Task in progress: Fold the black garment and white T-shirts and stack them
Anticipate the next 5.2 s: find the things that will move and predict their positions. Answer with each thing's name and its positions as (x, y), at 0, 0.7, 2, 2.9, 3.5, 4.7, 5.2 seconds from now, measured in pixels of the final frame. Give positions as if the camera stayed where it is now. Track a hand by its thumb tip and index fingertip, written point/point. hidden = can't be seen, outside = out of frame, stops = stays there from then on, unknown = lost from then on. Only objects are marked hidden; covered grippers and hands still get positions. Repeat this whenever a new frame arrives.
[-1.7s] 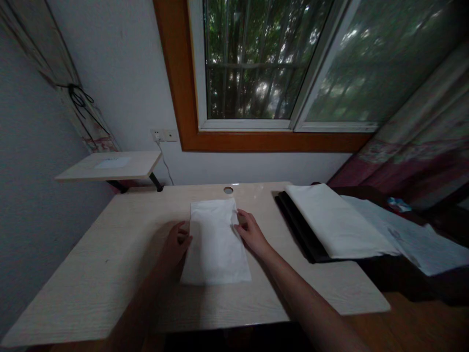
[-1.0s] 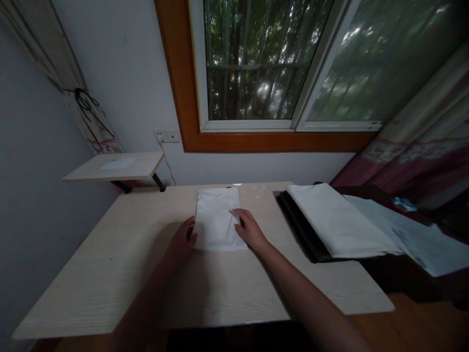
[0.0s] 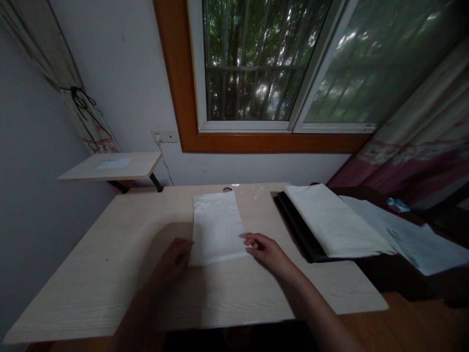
white folded cloth: (217, 226) (217, 226) (216, 247) stops
left hand: (187, 254)/(192, 246) (212, 226)/(213, 215) (205, 244)/(210, 230) (190, 226)/(191, 214) (184, 224)/(187, 211) (189, 223)/(191, 213) (192, 224)/(196, 217)
right hand: (248, 249)/(244, 238) (220, 231)/(218, 219) (219, 233)/(214, 220) (240, 224)/(238, 217) (240, 222)/(237, 217) (240, 223)/(237, 218) (238, 227)/(234, 219)

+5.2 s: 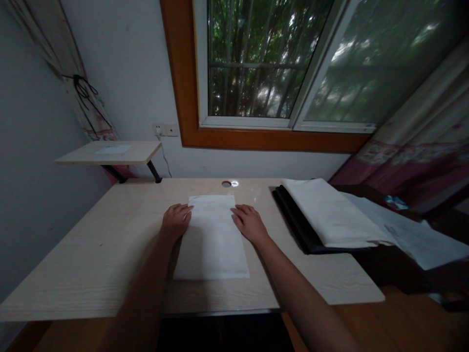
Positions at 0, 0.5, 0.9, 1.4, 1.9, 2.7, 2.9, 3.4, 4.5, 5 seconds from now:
left hand: (189, 212)/(193, 207) (189, 213)/(193, 213) (191, 209)/(187, 205) (194, 205)/(190, 204) (193, 203)/(190, 195) (192, 201)/(189, 194) (190, 200)/(188, 193) (192, 199)/(188, 193) (195, 202)/(196, 195) (189, 200)/(188, 197)
right hand: (235, 216)/(231, 209) (236, 214)/(234, 212) (235, 207)/(237, 203) (235, 204)/(235, 203) (236, 205)/(236, 199) (238, 201)/(240, 195) (238, 200)/(240, 194) (239, 200)/(240, 191) (236, 203)/(232, 200) (242, 201)/(241, 208)

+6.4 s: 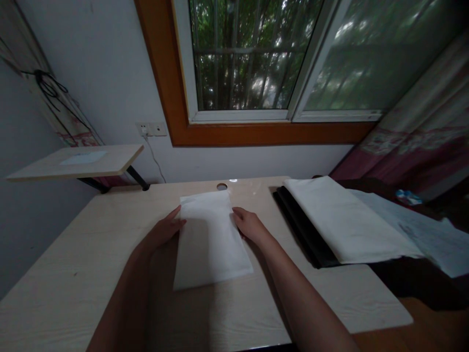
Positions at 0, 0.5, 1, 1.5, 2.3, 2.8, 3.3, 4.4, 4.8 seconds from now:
white folded cloth: (210, 236) (210, 235) (211, 235) (211, 226) (210, 220) (209, 226) (212, 233) (211, 230) (210, 229)
left hand: (185, 220)/(179, 207) (191, 223)/(182, 202) (194, 228)/(186, 206) (186, 213)/(178, 194) (187, 219)/(183, 205) (187, 220)/(181, 203) (190, 225)/(190, 206) (189, 218)/(185, 202) (186, 216)/(188, 210)
right hand: (232, 215)/(229, 212) (227, 225)/(224, 208) (229, 225)/(224, 216) (233, 208)/(232, 201) (230, 220)/(230, 206) (230, 216)/(231, 199) (234, 221)/(230, 207) (235, 209)/(236, 202) (235, 208)/(237, 202)

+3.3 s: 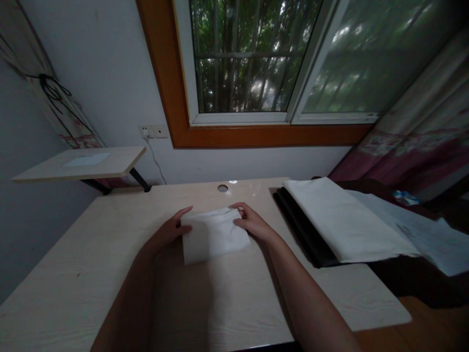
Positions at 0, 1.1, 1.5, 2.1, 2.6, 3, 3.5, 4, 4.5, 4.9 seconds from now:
left hand: (192, 225)/(191, 207) (191, 218)/(187, 202) (188, 216)/(190, 211) (185, 215)/(188, 210) (182, 213)/(184, 208) (183, 213)/(186, 208) (196, 223)/(202, 216) (191, 219)/(194, 212) (192, 220)/(198, 213) (189, 220)/(194, 213)
right hand: (235, 221)/(231, 208) (236, 210)/(236, 203) (236, 209)/(238, 202) (233, 209)/(233, 202) (236, 207)/(235, 200) (236, 208)/(232, 205) (215, 228)/(210, 214) (216, 226)/(212, 212) (216, 225)/(213, 211) (231, 214)/(229, 206)

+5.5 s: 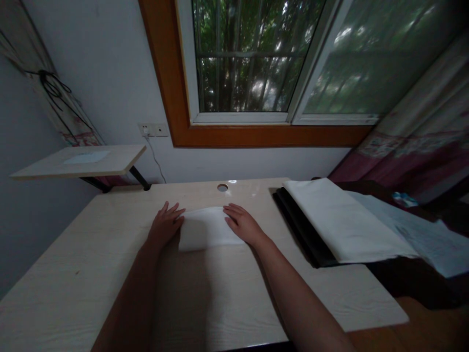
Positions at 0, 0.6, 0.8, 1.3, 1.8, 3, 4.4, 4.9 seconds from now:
white folded cloth: (210, 228) (207, 226) (201, 224) (197, 222) (201, 215) (210, 226) (213, 231) (217, 229)
left hand: (183, 218)/(185, 210) (179, 215)/(181, 211) (175, 213)/(174, 208) (171, 211)/(172, 206) (184, 214)/(188, 209) (198, 226)/(205, 217) (198, 227)/(200, 232) (197, 228)/(198, 234)
right hand: (226, 219)/(221, 211) (233, 213)/(228, 205) (225, 219)/(221, 215) (217, 236)/(208, 222) (224, 220)/(217, 209) (213, 243)/(208, 221) (226, 219)/(221, 214) (226, 227)/(232, 231)

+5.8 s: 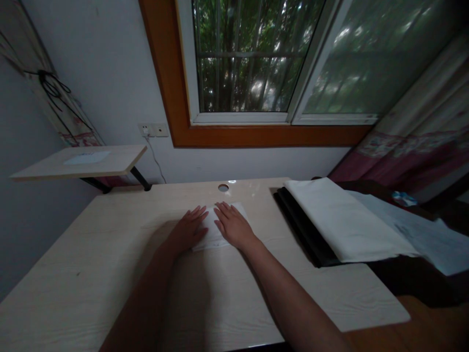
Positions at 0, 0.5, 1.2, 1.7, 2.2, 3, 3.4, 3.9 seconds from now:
left hand: (206, 230)/(209, 214) (207, 231)/(208, 213) (201, 223)/(200, 209) (203, 224)/(205, 212) (208, 234)/(215, 232) (205, 232)/(210, 230) (208, 236)/(211, 231) (205, 235)/(210, 238)
right hand: (218, 221)/(213, 209) (223, 216)/(226, 204) (237, 213)/(240, 202) (237, 213)/(240, 202) (236, 209)/(240, 197) (222, 234)/(220, 229) (227, 233)/(223, 231) (228, 237)/(224, 234)

